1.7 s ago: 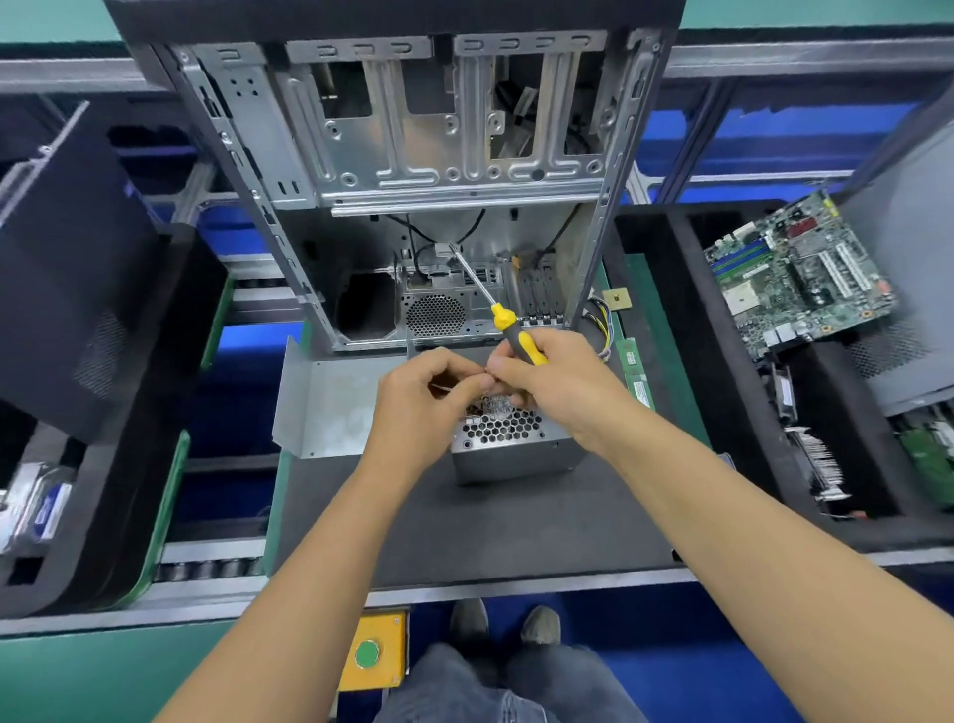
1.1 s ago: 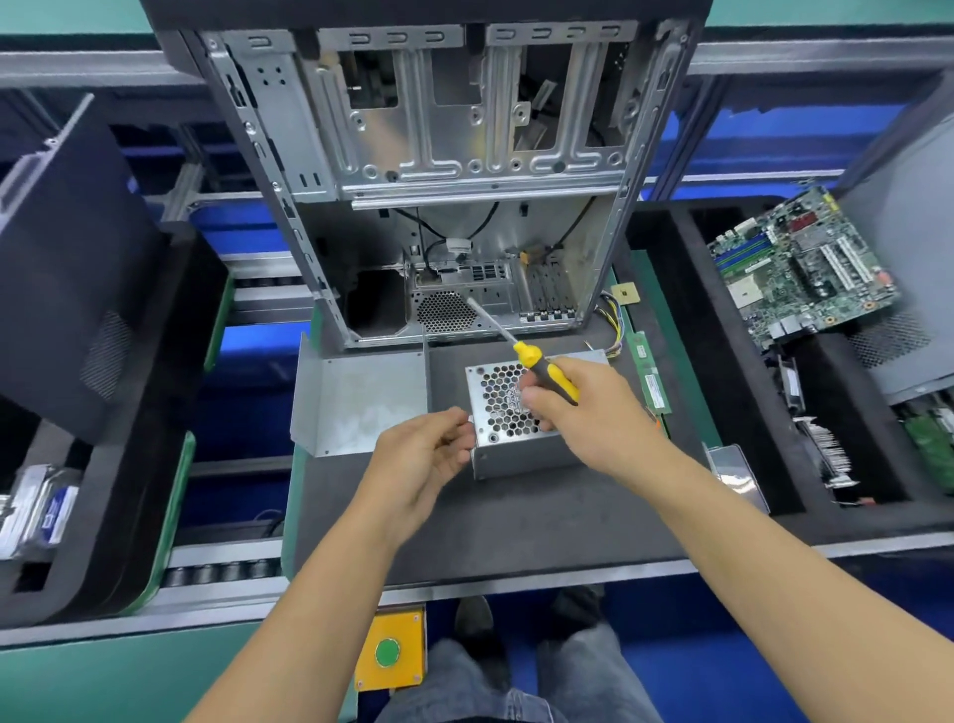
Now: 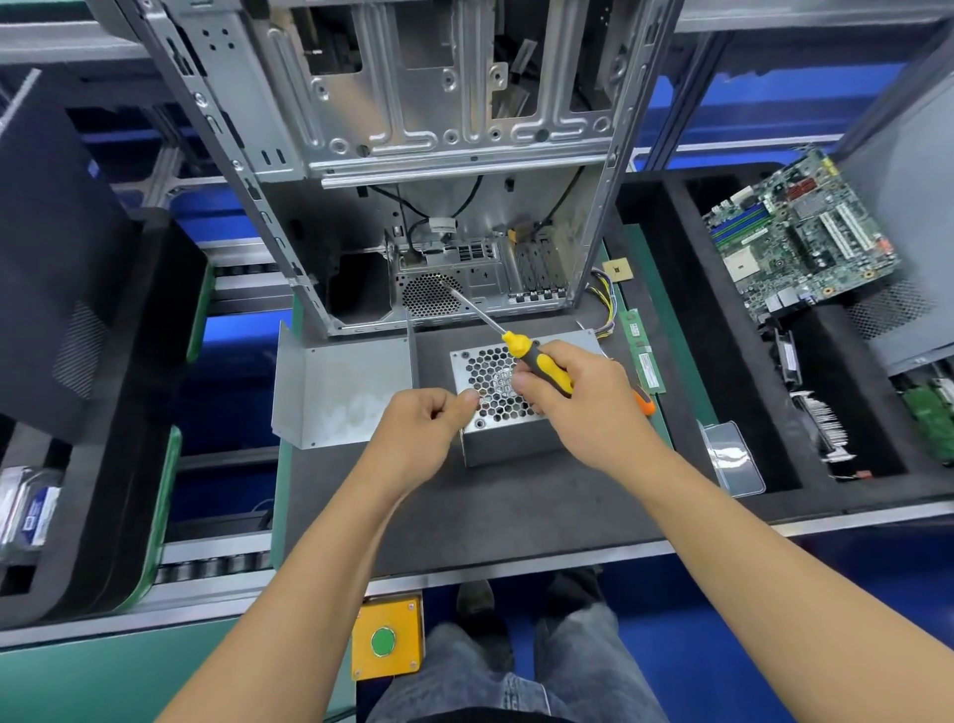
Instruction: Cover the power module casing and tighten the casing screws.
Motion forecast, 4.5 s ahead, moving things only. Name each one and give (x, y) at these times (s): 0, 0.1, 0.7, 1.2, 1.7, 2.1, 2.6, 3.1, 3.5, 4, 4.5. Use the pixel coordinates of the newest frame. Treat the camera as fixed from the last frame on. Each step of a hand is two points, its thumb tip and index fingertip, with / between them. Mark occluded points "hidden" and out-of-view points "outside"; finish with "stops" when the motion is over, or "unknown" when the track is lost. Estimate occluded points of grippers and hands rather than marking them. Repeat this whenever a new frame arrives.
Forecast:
yellow and black screwdriver: (523, 349) (520, 350) (474, 398) (467, 384) (499, 328) (532, 354) (529, 366) (524, 367) (536, 332) (602, 331) (653, 348)
small silver screw: hidden hidden hidden hidden hidden (442, 348) (436, 364) (436, 370) (449, 358) hidden hidden
left hand: (475, 387)/(450, 428) (475, 386)/(446, 429) (447, 392)/(454, 412) (470, 419)/(470, 401) (442, 351)/(456, 366) (435, 366)/(442, 352) (429, 371)/(437, 356) (429, 376)/(438, 360) (444, 366)/(453, 353) (456, 350)/(473, 356) (443, 349)/(462, 364)
right hand: (516, 371)/(527, 381) (513, 373)/(526, 382) (493, 405)/(484, 397) (471, 404)/(491, 411) (506, 331)/(500, 357) (544, 347)/(541, 355) (544, 346)/(539, 368) (537, 343)/(540, 367) (553, 310)/(562, 321) (610, 301)/(614, 316) (656, 318)/(667, 331)

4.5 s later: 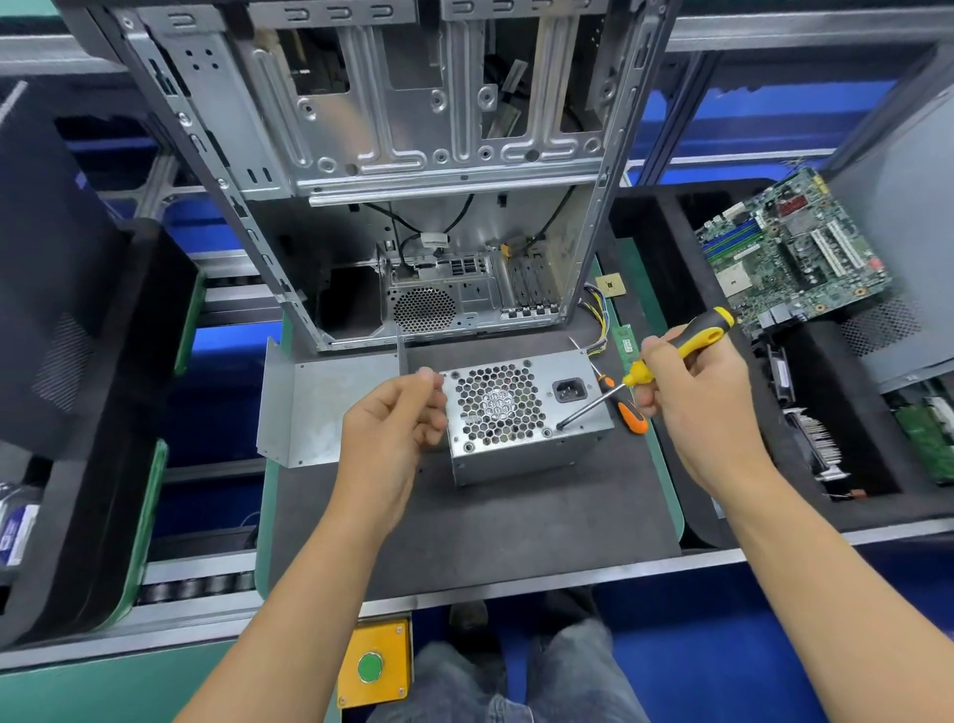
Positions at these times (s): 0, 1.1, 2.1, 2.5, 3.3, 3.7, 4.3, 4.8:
yellow and black screwdriver: (644, 370) (589, 344) (604, 356) (638, 368) (616, 371) (591, 375) (573, 387) (569, 381)
small silver screw: hidden (497, 389) (514, 392) (548, 432) (546, 432) hidden hidden hidden
left hand: (431, 370)/(451, 385) (489, 389)/(503, 387) (520, 399)/(514, 381) (510, 388)/(514, 391) (512, 391)/(514, 399) (543, 427)/(547, 423) (553, 433)/(539, 434) (550, 426)/(549, 425)
right hand: (647, 340)/(658, 353) (595, 311)/(606, 330) (562, 360)/(581, 351) (601, 373)/(627, 365) (578, 378)/(607, 362) (560, 385)/(588, 366) (538, 402)/(578, 377) (572, 354)/(564, 323)

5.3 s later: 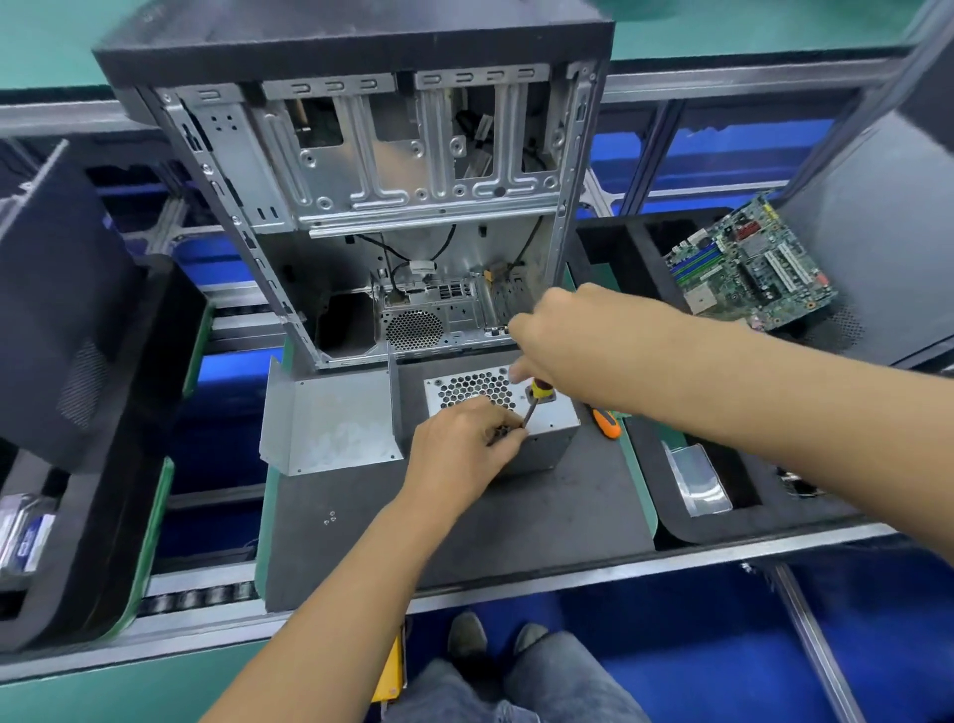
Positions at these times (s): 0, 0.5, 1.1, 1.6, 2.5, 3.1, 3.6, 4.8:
yellow and black screwdriver: (540, 391) (536, 384) (543, 393) (534, 383) (525, 388) (530, 386) (536, 385) (508, 387)
left hand: (521, 426)/(522, 421) (522, 427)/(519, 420) (520, 430)/(517, 418) (520, 430)/(515, 416) (498, 427)/(509, 408) (461, 381)/(462, 382) (453, 382)/(461, 378) (406, 375)/(422, 379)
right hand: (537, 364)/(512, 356) (533, 375)/(537, 348) (536, 370)/(561, 358) (553, 375)/(533, 351) (541, 355)/(537, 354) (543, 343)/(536, 341) (541, 377)/(527, 361) (513, 359)/(544, 407)

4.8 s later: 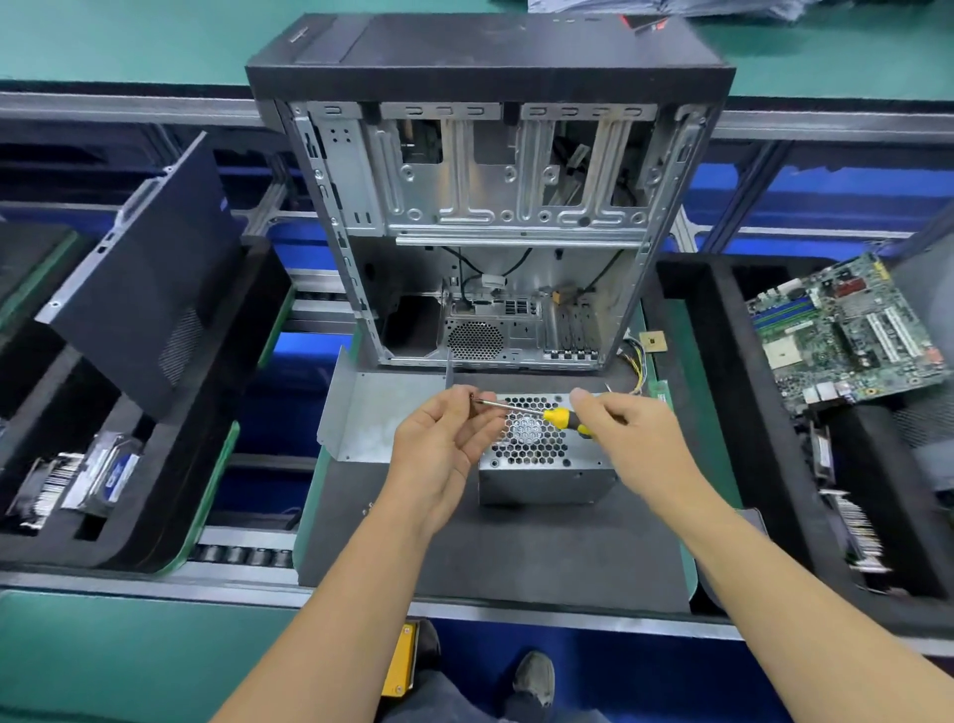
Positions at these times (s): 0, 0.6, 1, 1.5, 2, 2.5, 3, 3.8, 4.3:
yellow and black screwdriver: (562, 419) (558, 419) (555, 422) (547, 403) (553, 391) (554, 399) (526, 407) (492, 411) (498, 418)
small silver screw: (479, 400) (475, 401) (475, 405) (474, 404) (478, 415) (491, 461) stops
left hand: (464, 389)/(478, 396) (459, 391)/(476, 398) (462, 393)/(474, 400) (465, 401)/(468, 399) (493, 423)/(485, 401) (486, 475)/(481, 447) (490, 467)/(491, 454) stops
right hand: (572, 391)/(596, 447) (574, 389)/(598, 449) (568, 389)/(618, 440) (571, 396)/(581, 390) (547, 384)/(548, 394) (535, 407)/(555, 393) (513, 425)/(528, 404) (490, 400)/(467, 360) (482, 397)/(492, 393)

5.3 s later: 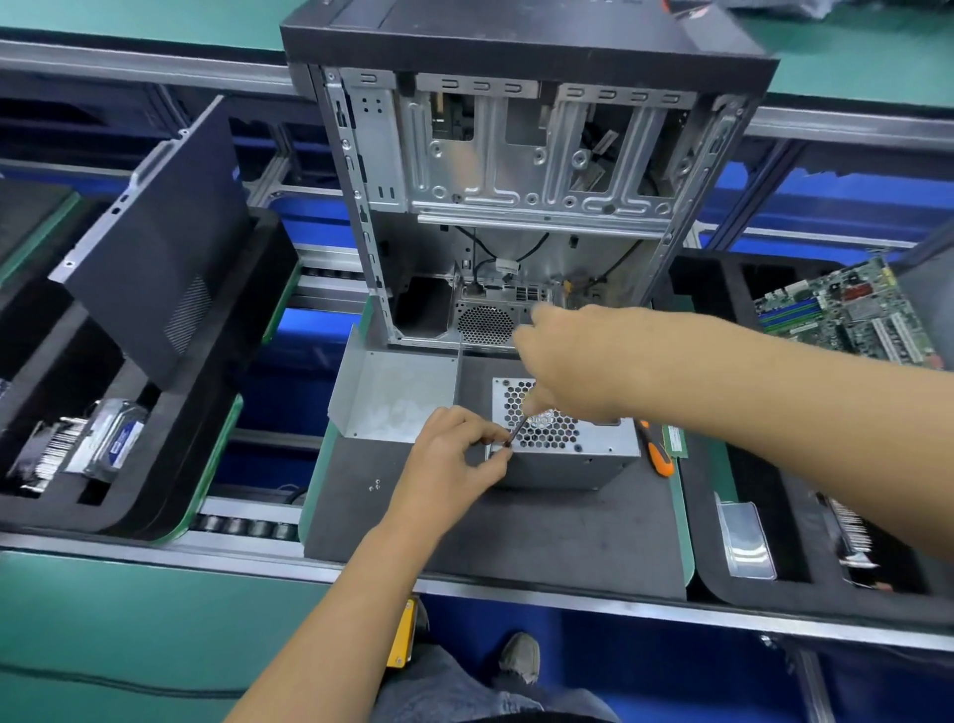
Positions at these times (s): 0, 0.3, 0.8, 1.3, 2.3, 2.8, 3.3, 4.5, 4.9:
yellow and black screwdriver: (526, 413) (510, 424) (533, 407) (515, 410) (518, 404) (532, 408) (641, 363) (638, 478) (631, 474)
power supply module with wires: (562, 434) (562, 434) (562, 434) (562, 434) (562, 434) (562, 434) (564, 429) (539, 438) (539, 438)
left hand: (501, 450)/(504, 437) (498, 448)/(501, 441) (502, 447)/(505, 435) (503, 450)/(504, 435) (502, 448)/(502, 435) (504, 451)/(506, 434) (518, 432)/(510, 413) (362, 462)/(373, 451) (308, 430)/(316, 428)
right hand: (527, 393)/(559, 375) (495, 376)/(509, 373) (519, 381)/(547, 366) (527, 398)/(528, 371) (526, 371)/(537, 374) (505, 379)/(556, 366) (618, 388)/(639, 423) (646, 503)/(649, 511) (646, 486)/(663, 479)

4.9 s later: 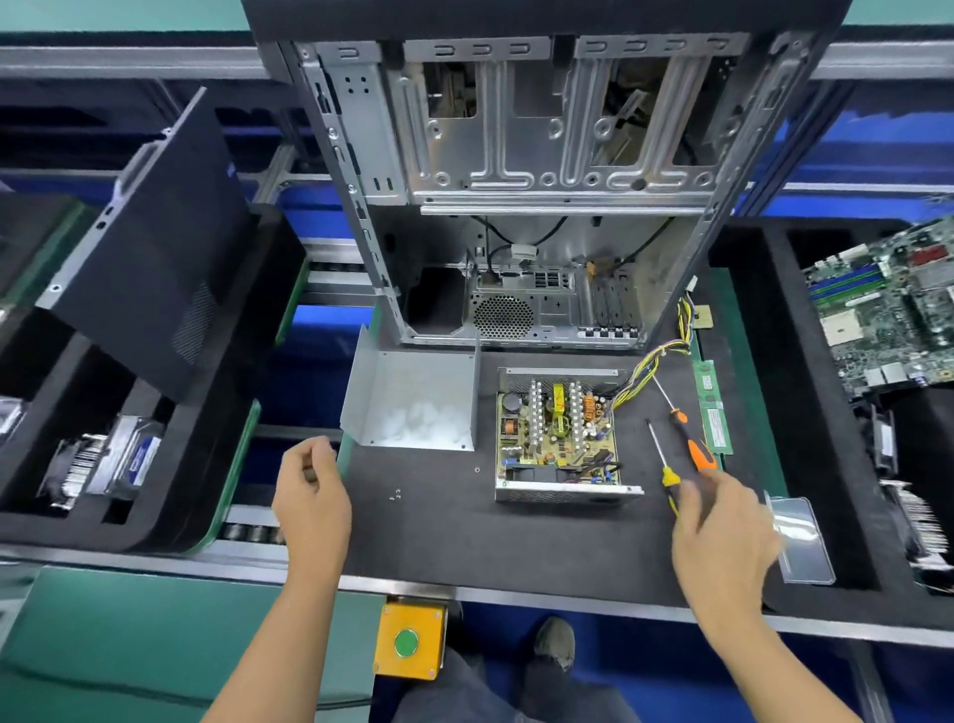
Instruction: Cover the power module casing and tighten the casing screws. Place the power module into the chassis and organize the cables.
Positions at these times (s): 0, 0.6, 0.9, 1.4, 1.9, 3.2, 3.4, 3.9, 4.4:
power supply module with wires: (559, 435) (559, 435) (559, 435) (559, 435) (559, 435) (559, 435) (559, 435) (555, 438) (551, 456)
gray U-shaped metal cover: (414, 397) (414, 394) (393, 375) (558, 351) (535, 353) (581, 365) (521, 365) (448, 387) (486, 391)
left hand: (321, 444)/(329, 441) (343, 404)/(343, 410) (318, 407)/(319, 425) (449, 373)/(450, 387) (559, 450)/(578, 439) (569, 382)/(542, 366) (478, 381)/(486, 376) (416, 402)/(455, 402) (435, 399)/(458, 395)
right hand: (687, 489)/(706, 480) (664, 450)/(670, 390) (622, 395)/(628, 374) (696, 304)/(575, 366) (649, 463)/(632, 332) (671, 381)/(660, 371) (677, 362)/(652, 368) (635, 371)/(624, 369) (620, 384)/(617, 382)

